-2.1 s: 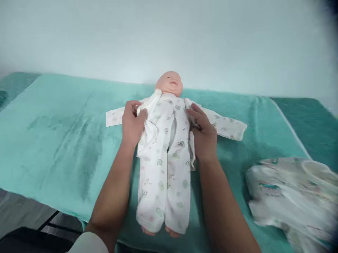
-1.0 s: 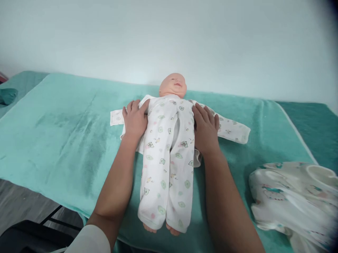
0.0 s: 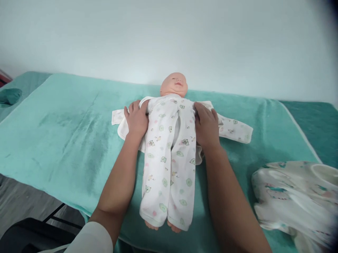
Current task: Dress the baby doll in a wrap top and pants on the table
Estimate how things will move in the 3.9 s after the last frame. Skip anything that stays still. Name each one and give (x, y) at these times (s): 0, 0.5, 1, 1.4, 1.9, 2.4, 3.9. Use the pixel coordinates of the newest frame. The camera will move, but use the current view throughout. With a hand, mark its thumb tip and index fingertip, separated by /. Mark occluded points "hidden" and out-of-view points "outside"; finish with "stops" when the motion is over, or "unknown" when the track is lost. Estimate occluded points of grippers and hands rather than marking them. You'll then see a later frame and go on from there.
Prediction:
baby doll: (172, 124) (172, 124) (172, 124) (171, 126) (177, 128) (178, 129) (174, 126)
white wrap top with pale green print: (221, 126) (201, 135) (202, 139) (206, 118) (145, 135) (145, 135) (142, 134)
left hand: (143, 113)/(148, 101) (141, 115)/(143, 103) (141, 115)/(144, 103) (142, 114)/(143, 103) (140, 117)/(140, 104) (140, 116)/(140, 105) (127, 116)/(130, 107)
right hand: (197, 115)/(191, 105) (205, 108)/(199, 111) (200, 106)/(196, 98) (145, 112)/(147, 105) (158, 114)/(155, 106) (144, 114)/(142, 110) (183, 99)/(177, 96)

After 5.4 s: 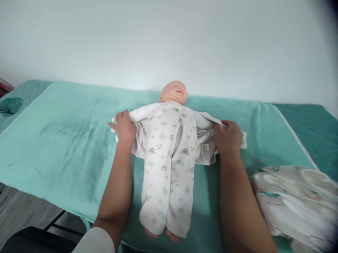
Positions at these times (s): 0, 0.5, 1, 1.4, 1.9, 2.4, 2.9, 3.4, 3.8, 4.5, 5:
baby doll: (171, 130) (165, 128) (159, 124) (157, 123) (155, 121) (160, 127) (164, 131) stops
white wrap top with pale green print: (205, 142) (208, 148) (204, 144) (204, 144) (204, 144) (208, 150) stops
white pants with pale green print: (170, 169) (170, 169) (170, 169) (170, 169) (170, 169) (170, 169) (162, 171) (163, 181) (164, 180) (163, 191) (164, 199)
left hand: (128, 123)/(129, 110) (205, 128)/(204, 129) (191, 114)/(196, 115) (189, 110)/(196, 112) (185, 107)/(192, 109) (188, 119)/(190, 116) (172, 115)/(167, 114) (181, 122)/(187, 126) (163, 128)/(159, 129) (149, 147)/(145, 152) (156, 176)/(144, 163)
right hand: (217, 125)/(218, 123) (218, 125)/(220, 119) (222, 131)/(221, 123) (222, 127)/(234, 123) (222, 128)/(229, 121) (236, 126)/(244, 116) (176, 128)/(183, 114) (176, 133)/(181, 129) (182, 134)/(189, 139) (186, 160)/(193, 166) (174, 186)/(182, 167)

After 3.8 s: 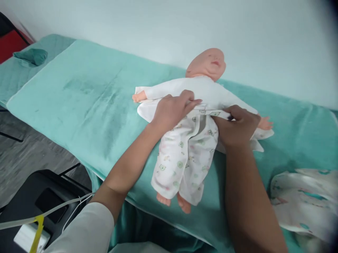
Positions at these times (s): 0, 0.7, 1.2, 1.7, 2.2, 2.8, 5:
white pants with pale green print: (185, 151) (181, 164) (182, 171) (180, 171) (179, 177) (178, 177) hidden
left hand: (197, 99)/(189, 103) (173, 119)/(167, 124) (175, 147)/(165, 133) (167, 137)/(161, 138) (163, 157)/(155, 158) (170, 188)/(169, 157) unknown
right hand: (211, 115)/(221, 119) (210, 139)/(218, 146) (192, 160)/(203, 146) (204, 154)/(209, 156) (198, 176)/(200, 176) (169, 187)/(197, 168) unknown

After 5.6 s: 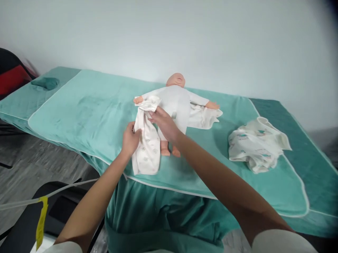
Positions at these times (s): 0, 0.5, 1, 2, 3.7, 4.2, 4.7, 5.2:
baby doll: (174, 105) (175, 103) (151, 90) (124, 91) stops
white wrap top with pale green print: (200, 116) (200, 116) (200, 116) (178, 115) (148, 172) (87, 186) (65, 213) (42, 243)
white pants with pale green print: (147, 137) (146, 131) (146, 131) (149, 137) (147, 191) (76, 184) (52, 224) outside
left hand: (142, 129)/(139, 124) (172, 115)/(168, 111) (147, 94)/(149, 99) (149, 140)/(147, 132) (145, 177)/(142, 166) (82, 187)/(70, 183) unknown
right hand: (149, 112)/(145, 109) (182, 90)/(192, 83) (151, 77)/(156, 76) (172, 108)/(174, 108) (159, 189)/(152, 168) (153, 213)/(148, 207) (147, 237)/(147, 236) (149, 225)/(155, 231)

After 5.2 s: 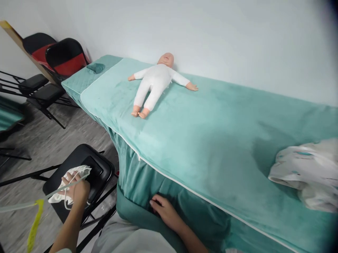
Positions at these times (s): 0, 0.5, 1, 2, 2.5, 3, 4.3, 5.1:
white wrap top with pale green print: (77, 176) (101, 179) stops
white wrap top with teal print: (309, 172) (309, 172) (309, 172) (332, 168) (333, 118) outside (194, 115) (214, 130)
white pants with teal print: hidden hidden hidden hidden (302, 162) (325, 146) (307, 168) (309, 178)
left hand: (85, 179)/(76, 172) (135, 171)/(140, 166) (190, 201)/(198, 205) (197, 201)/(200, 204) (260, 176)/(256, 147) (318, 143)/(286, 101) (200, 86)/(204, 85) (198, 116)/(214, 92)
right hand: (150, 201)/(154, 208) (150, 216)/(154, 218) (170, 222)/(169, 226) (325, 144)/outside outside outside (291, 174)/(294, 165) (257, 101)/(246, 100)

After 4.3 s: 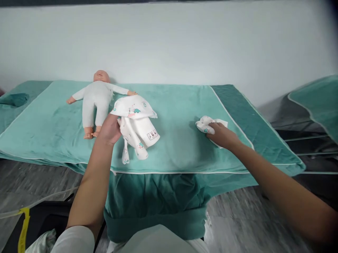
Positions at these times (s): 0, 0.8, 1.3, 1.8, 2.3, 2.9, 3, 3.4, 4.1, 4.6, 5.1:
white wrap top with teal print: (135, 123) (151, 129) (147, 116) (160, 142) (160, 142) (160, 106) (158, 105) (153, 110) (150, 132) (151, 119) (151, 120)
left hand: (126, 102)/(131, 100) (137, 123)/(138, 103) (104, 72)/(108, 54) (166, 132)/(174, 129) (165, 120)/(167, 120) (131, 87)/(136, 83) (125, 87)/(128, 84) (118, 93)/(115, 94) (141, 118)/(140, 115) (143, 107)/(139, 101) (144, 106)/(139, 104)
right hand: (206, 133)/(205, 127) (160, 103)/(155, 104) (174, 124)/(175, 127) (147, 163)/(145, 166) (170, 124)/(170, 123) (184, 84)/(176, 83) (186, 86)/(179, 85) (193, 89)/(186, 86) (151, 120)/(155, 114) (154, 108)/(159, 100) (154, 107)/(158, 102)

